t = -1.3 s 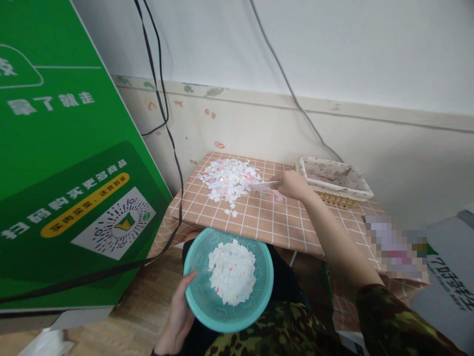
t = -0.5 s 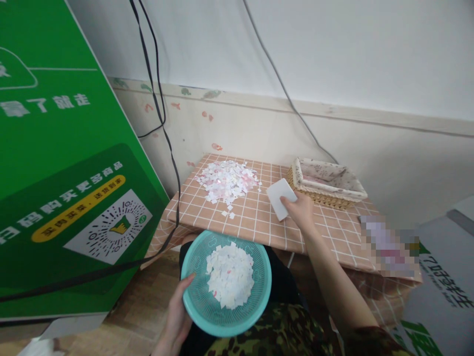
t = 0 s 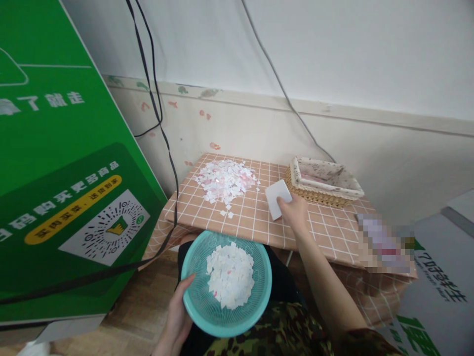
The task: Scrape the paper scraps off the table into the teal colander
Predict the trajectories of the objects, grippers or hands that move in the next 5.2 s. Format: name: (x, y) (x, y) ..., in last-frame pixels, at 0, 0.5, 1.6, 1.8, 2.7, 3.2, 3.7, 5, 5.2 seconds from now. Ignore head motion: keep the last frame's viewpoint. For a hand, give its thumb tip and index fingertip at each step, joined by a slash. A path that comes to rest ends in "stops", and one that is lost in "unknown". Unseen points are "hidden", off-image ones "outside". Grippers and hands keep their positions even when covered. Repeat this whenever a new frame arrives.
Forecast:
white plastic scraper card: (278, 199) (271, 194) (269, 192) (268, 191) (269, 188) (271, 193) (278, 197) (254, 194) (251, 196)
right hand: (281, 197)/(282, 197) (274, 194)/(274, 195) (273, 192)/(272, 193) (273, 191)/(272, 191) (272, 188)/(270, 186) (273, 192)/(273, 192) (278, 196)/(278, 197) (261, 198)/(258, 197) (258, 199)/(257, 201)

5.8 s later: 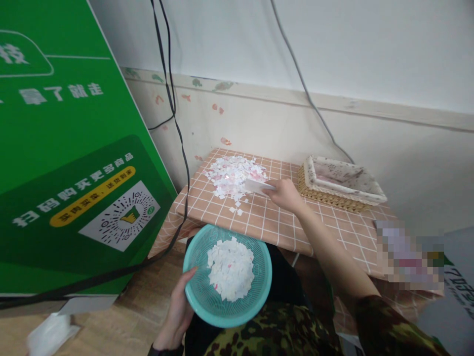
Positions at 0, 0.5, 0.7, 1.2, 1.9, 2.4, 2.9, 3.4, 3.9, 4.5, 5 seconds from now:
white plastic scraper card: (259, 187) (256, 192) (260, 194) (259, 193) (255, 209) (254, 201) (249, 212) (244, 212) (248, 191) (249, 200) (247, 204)
left hand: (198, 270)/(204, 262) (199, 270)/(203, 264) (199, 269)/(203, 264) (199, 269)/(204, 264) (196, 265)/(201, 260) (194, 261)/(199, 256) (192, 259)/(197, 254) (188, 256)/(194, 251) (191, 259)/(198, 254) stops
right hand: (267, 191)/(265, 192) (266, 193)/(265, 196) (268, 195)/(267, 198) (268, 194)/(268, 197) (264, 211)/(256, 208) (263, 207)/(257, 205) (255, 219)/(248, 214) (252, 215)/(244, 212) (256, 195)/(255, 197) (258, 201)/(254, 201) (256, 204)/(252, 205)

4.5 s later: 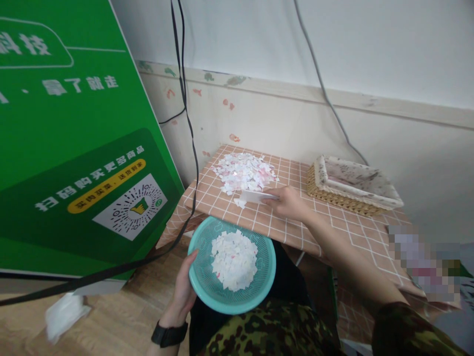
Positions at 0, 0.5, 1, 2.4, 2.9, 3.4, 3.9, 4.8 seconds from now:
white plastic scraper card: (258, 197) (256, 201) (266, 196) (259, 196) (259, 198) (265, 200) (266, 204) (259, 206)
right hand: (267, 199)/(262, 198) (265, 202)/(260, 202) (273, 198)/(273, 200) (266, 198)/(268, 201) (263, 198)/(268, 201) (271, 200)/(274, 203) (272, 205)/(274, 208) (264, 211)/(264, 214)

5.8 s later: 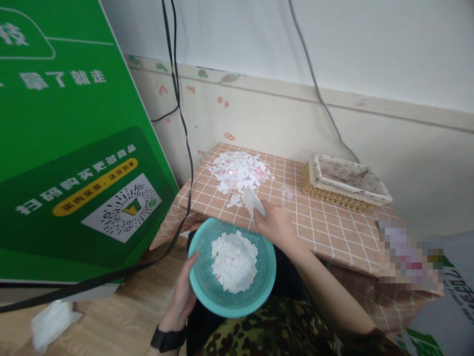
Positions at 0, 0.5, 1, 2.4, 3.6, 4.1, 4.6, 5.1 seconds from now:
teal colander: (232, 268) (233, 268) (232, 269) (234, 269) (234, 272) (240, 276) stops
white plastic scraper card: (253, 203) (271, 203) (266, 199) (284, 201) (269, 209) (272, 201) (267, 212) (272, 215)
left hand: (200, 255)/(205, 251) (201, 255)/(207, 251) (200, 255)/(206, 251) (203, 254)/(209, 251) (201, 258)/(207, 257) (207, 259)/(213, 259) (210, 261)/(215, 261) (211, 259)/(215, 258)
right hand: (259, 210)/(258, 212) (274, 203)/(275, 205) (269, 199)/(269, 201) (289, 201)/(290, 200) (281, 208)/(269, 206) (280, 204)/(270, 201) (284, 217)/(272, 213) (282, 219)/(271, 213)

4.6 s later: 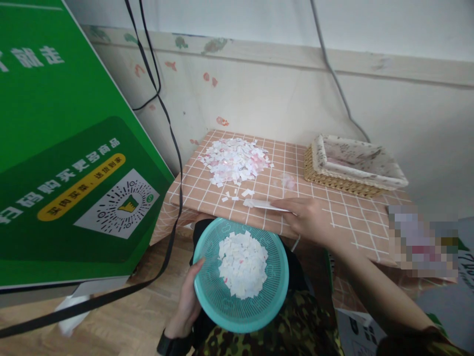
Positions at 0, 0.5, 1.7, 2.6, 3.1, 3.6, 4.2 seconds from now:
white plastic scraper card: (264, 206) (271, 209) (264, 203) (271, 201) (269, 210) (291, 194) (256, 186)
left hand: (206, 260)/(212, 258) (206, 258)/(212, 256) (205, 258)/(212, 256) (206, 258)/(212, 253) (206, 259)/(212, 256) (205, 259)/(210, 256) (197, 258)/(203, 253)
right hand: (284, 210)/(271, 206) (282, 213)/(269, 207) (274, 204)/(269, 206) (280, 203)/(285, 209) (279, 216)/(271, 213) (298, 205)/(293, 198) (265, 194)/(259, 191)

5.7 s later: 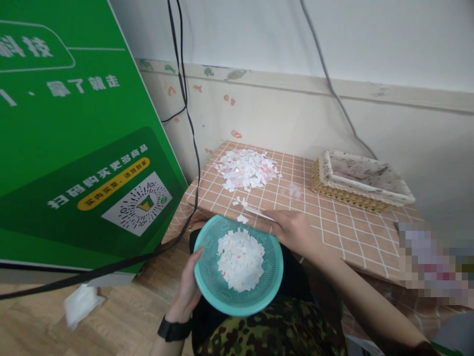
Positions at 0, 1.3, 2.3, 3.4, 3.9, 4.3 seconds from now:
teal colander: (238, 265) (232, 262) (230, 256) (235, 266) stops
white plastic scraper card: (259, 215) (257, 190) (248, 214) (271, 194) (273, 191) (275, 192)
left hand: (204, 250)/(211, 247) (199, 249)/(204, 247) (199, 243)/(205, 239) (205, 253)/(210, 249) stops
right hand: (271, 223)/(261, 215) (264, 195)/(259, 191) (260, 214)/(250, 210) (281, 196)/(278, 198) stops

